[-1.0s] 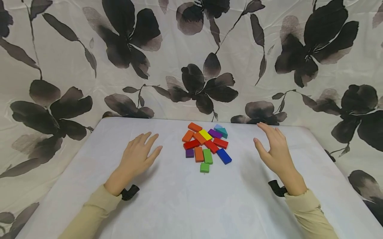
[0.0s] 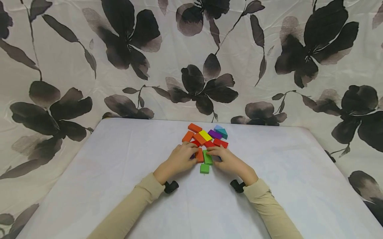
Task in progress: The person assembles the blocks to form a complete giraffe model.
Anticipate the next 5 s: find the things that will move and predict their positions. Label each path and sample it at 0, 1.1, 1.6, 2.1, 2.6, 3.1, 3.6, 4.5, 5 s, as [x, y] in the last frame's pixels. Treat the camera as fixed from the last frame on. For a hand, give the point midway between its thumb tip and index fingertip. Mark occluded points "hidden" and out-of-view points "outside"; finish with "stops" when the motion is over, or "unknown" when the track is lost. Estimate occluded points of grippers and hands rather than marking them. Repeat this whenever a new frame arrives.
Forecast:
orange rectangular block: [200, 156] [199, 154] [198, 165] [189, 186] [187, 205] [190, 206] [190, 204] [189, 200] [189, 200]
left hand: [194, 154] [196, 154] [194, 165] [187, 185] [182, 204] [186, 207] [182, 203] [181, 200] [181, 200]

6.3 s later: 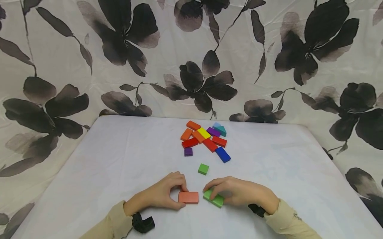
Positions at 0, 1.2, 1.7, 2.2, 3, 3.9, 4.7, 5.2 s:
right hand: [210, 200] [206, 194] stops

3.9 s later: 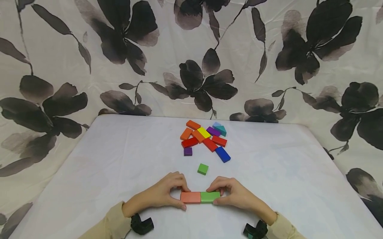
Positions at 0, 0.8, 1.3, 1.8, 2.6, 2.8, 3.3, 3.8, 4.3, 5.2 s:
blue rectangular block: [223, 155] [223, 155] [223, 155] [223, 155] [223, 155] [223, 155] [222, 154] [227, 149] [220, 162] [211, 213]
right hand: [203, 195] [204, 197] [204, 195] [204, 194] [210, 170] [218, 154] [218, 156] [222, 151] [217, 165] [208, 212]

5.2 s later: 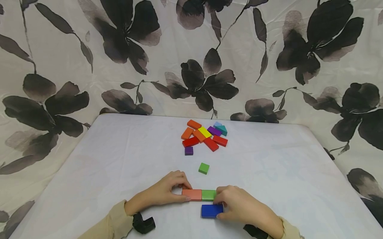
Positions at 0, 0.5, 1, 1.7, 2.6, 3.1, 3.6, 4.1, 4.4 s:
right hand: [209, 211] [205, 208] [201, 200] [200, 210] [202, 208] [201, 205] [203, 202] stops

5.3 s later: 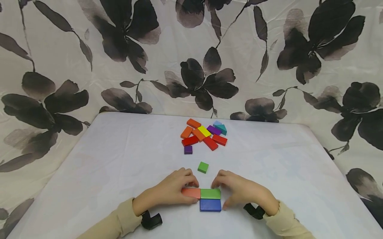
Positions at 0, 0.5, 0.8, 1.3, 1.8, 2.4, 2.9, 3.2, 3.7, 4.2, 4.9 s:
right hand: [211, 197] [210, 196] [210, 196] [206, 199] [203, 199] stops

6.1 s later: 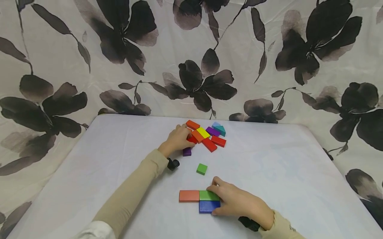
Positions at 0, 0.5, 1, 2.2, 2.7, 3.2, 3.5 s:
red rectangular block: [192, 139] [189, 132] [186, 164] [189, 215] [187, 214] [188, 211] [188, 209]
left hand: [187, 141] [187, 133] [184, 164] [187, 212] [185, 204] [186, 202] [187, 201]

